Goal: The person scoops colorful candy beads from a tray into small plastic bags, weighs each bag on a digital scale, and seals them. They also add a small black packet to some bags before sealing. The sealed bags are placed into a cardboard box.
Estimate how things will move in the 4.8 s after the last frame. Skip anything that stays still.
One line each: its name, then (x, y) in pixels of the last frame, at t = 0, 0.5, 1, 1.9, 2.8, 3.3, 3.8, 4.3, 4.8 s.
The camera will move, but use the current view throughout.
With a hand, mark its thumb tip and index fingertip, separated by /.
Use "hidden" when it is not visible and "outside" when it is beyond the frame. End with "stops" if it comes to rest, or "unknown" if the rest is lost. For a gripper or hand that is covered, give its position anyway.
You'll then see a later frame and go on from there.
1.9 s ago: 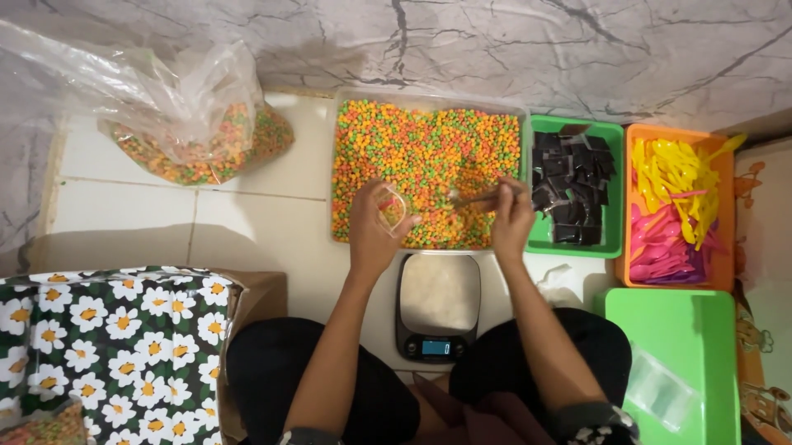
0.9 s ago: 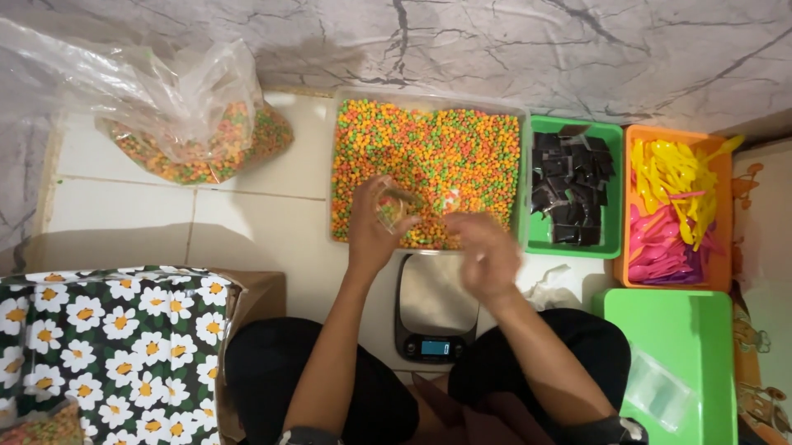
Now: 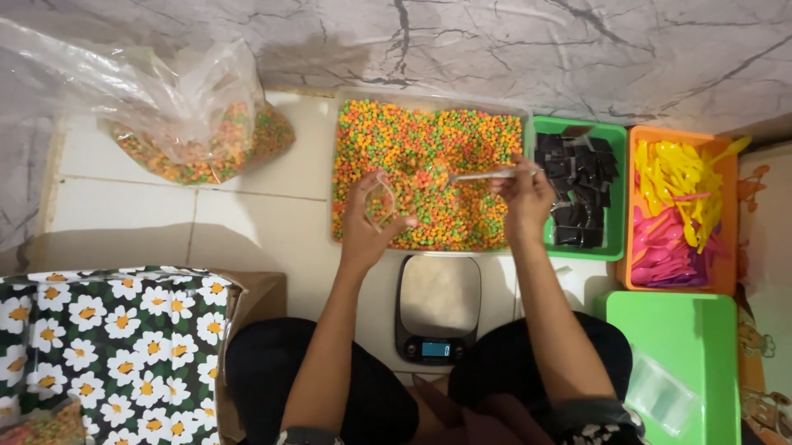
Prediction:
metal spoon: (476, 177) (433, 199) (486, 195) (468, 206) stops
small clear plastic bag: (381, 205) (396, 209) (390, 239) outside (490, 386) (452, 318) (453, 323) (453, 323) (459, 324)
left hand: (416, 220)/(379, 170) (424, 220)/(390, 173) (383, 236)/(397, 178) (447, 428)/(481, 329) (422, 332)/(427, 291) (353, 301)/(355, 284) (360, 307)/(358, 289) (363, 308)/(361, 290) (372, 308)/(371, 290)
right hand: (522, 167)/(513, 158) (446, 209)/(439, 202) (525, 198)/(526, 184) (507, 375)/(506, 363) (505, 318)/(506, 312) (475, 291)/(484, 286) (533, 278)/(539, 271) (521, 282)/(521, 276) (470, 285)/(476, 268)

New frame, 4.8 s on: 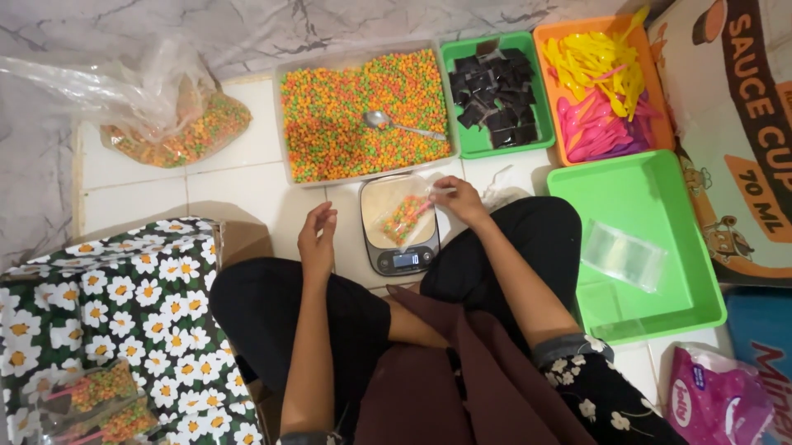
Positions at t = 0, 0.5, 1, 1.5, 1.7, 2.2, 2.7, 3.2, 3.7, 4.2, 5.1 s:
small clear plastic bag: (408, 214) (429, 208) (453, 163) (471, 115) (484, 98) (490, 98) (483, 143) (432, 178) (413, 206) (426, 215) (428, 214)
small black packet: hidden hidden hidden hidden hidden (511, 50) (491, 134) (440, 188) (422, 213) (439, 218) (433, 211)
left hand: (331, 217)/(329, 204) (434, 255)/(429, 198) (458, 211)/(451, 174) (482, 163)/(463, 136) (490, 150)/(472, 121) (495, 148)/(480, 117) (476, 196)/(489, 152) (431, 233)/(464, 181) (412, 228)/(459, 198) (420, 217)/(469, 224) (439, 192)/(434, 181)
right hand: (428, 198)/(433, 184) (431, 223)/(432, 221) (469, 177)/(459, 166) (514, 80)/(515, 75) (504, 70)/(507, 56) (509, 51)/(511, 48) (510, 117)/(506, 107) (456, 179)/(454, 173) (438, 206)/(436, 205) (434, 218)/(437, 203) (444, 204)/(441, 188)

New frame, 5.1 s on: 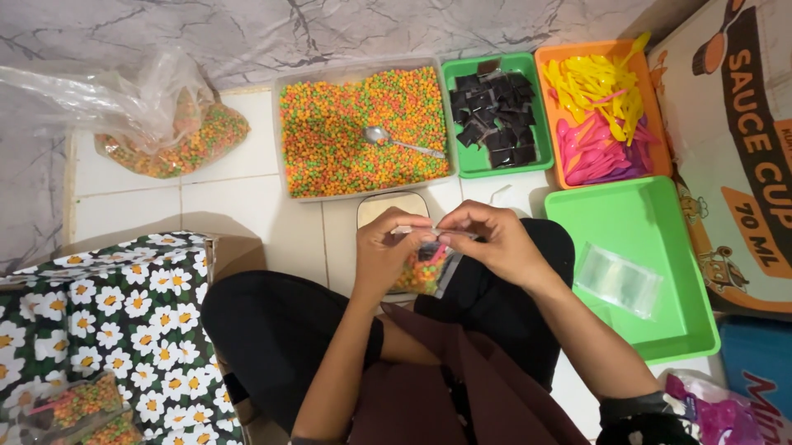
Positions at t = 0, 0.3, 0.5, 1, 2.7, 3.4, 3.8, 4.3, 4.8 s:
small clear plastic bag: (424, 262) (427, 259) (425, 261) (414, 256) (21, 378) hidden hidden hidden hidden
small clear plastic bag: hidden hidden hidden hidden hidden hidden (603, 277) (615, 273) (631, 233)
left hand: (436, 233)/(431, 221) (423, 238)/(420, 227) (421, 240)/(420, 230) (403, 231)/(405, 225) (123, 313)/(99, 309) (313, 224)/(304, 208) (300, 225)/(288, 212) (299, 228)/(284, 217) (400, 237)/(394, 209)
right hand: (441, 242)/(438, 226) (437, 243)/(432, 230) (437, 244)/(432, 232) (431, 238)/(428, 211) (563, 182)/(581, 178) (623, 252)/(619, 262) (623, 286)/(649, 293) (646, 291)/(662, 292) (633, 237)/(638, 235)

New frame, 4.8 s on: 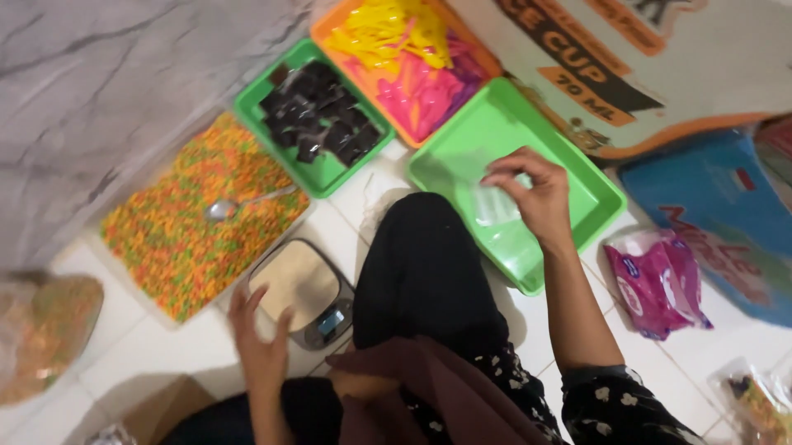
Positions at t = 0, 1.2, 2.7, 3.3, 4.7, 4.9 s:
small clear plastic bag: (480, 177) (313, 335) (304, 322) (302, 299) (358, 277) (362, 245)
left hand: (286, 312)/(263, 289) (342, 377)/(312, 263) (308, 323)/(302, 328) (307, 305)/(304, 319) (389, 291)/(367, 243) (391, 255)/(361, 209)
right hand: (483, 181)/(487, 176) (318, 320)/(301, 330) (324, 334)/(310, 318) (316, 287)/(309, 289) (377, 272)/(355, 271) (366, 246)/(359, 240)

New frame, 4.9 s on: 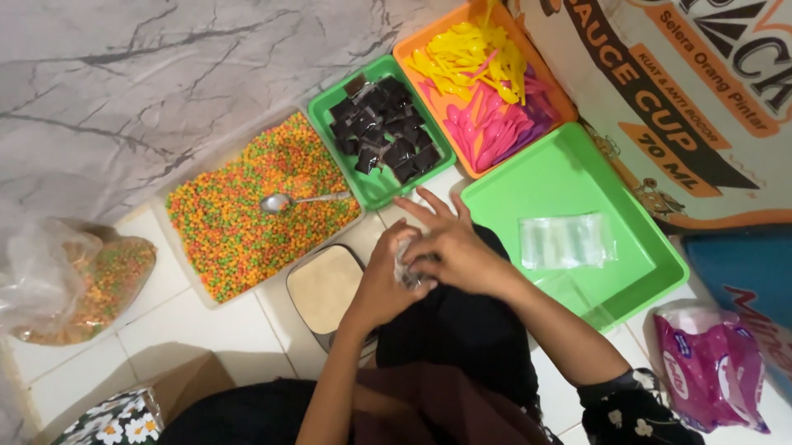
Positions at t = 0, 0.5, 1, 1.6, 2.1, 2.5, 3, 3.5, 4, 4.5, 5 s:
metal spoon: (304, 200) (304, 200) (304, 200) (304, 200) (304, 200) (304, 200) (304, 200) (304, 200) (310, 198) (270, 208) (253, 186)
small clear plastic bag: (407, 266) (422, 201) (435, 189) (406, 255) (349, 355) (328, 379) (331, 335) (253, 307) (202, 291) (204, 285) (223, 263)
small pink plastic spoon: hidden hidden hidden (399, 255) (348, 353) (323, 382) (284, 342) (251, 309) (199, 290) (201, 284) hidden
left hand: (435, 282)/(415, 231) (450, 213)/(420, 173) (461, 202)/(432, 161) (426, 273)/(414, 215) (360, 338)/(378, 294) (338, 346)/(372, 330) (354, 367)/(337, 291) (286, 303)/(253, 273) (234, 273)/(184, 267) (234, 264)/(183, 261) (245, 251)/(190, 243)
right hand: (412, 269)/(407, 261) (485, 147)/(486, 145) (480, 141)/(479, 138) (405, 244)/(399, 240) (366, 305)/(358, 301) (337, 349)/(334, 350) (336, 322)/(305, 278) (325, 245)/(315, 221) (342, 197)/(335, 191) (283, 182)/(280, 194) (270, 138)/(266, 139)

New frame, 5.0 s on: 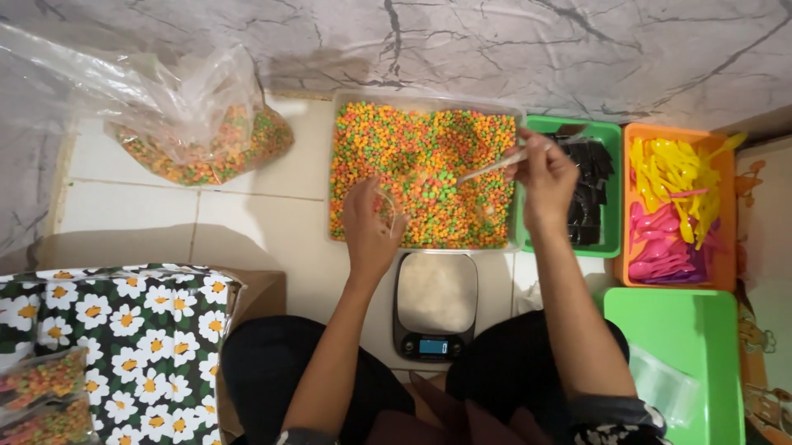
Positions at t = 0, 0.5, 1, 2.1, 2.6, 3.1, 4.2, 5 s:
metal spoon: (483, 171) (441, 189) (458, 211) (475, 168) (436, 212) (474, 164) (494, 220) (494, 253)
small clear plastic bag: (385, 213) (391, 206) (382, 203) (363, 196) (354, 199) (374, 198) (386, 252) (441, 353)
left hand: (408, 213)/(375, 175) (422, 213)/(381, 166) (410, 206)/(374, 168) (389, 200)/(354, 161) (375, 201)/(332, 159) (402, 199)/(366, 160) (356, 244)/(379, 197) (464, 387)/(459, 315)
right hand: (531, 139)/(518, 135) (490, 194)/(483, 179) (477, 197)/(473, 193) (529, 189)/(518, 174) (461, 199)/(452, 194) (524, 145)/(516, 133) (523, 220)/(527, 203) (504, 303)/(499, 302)

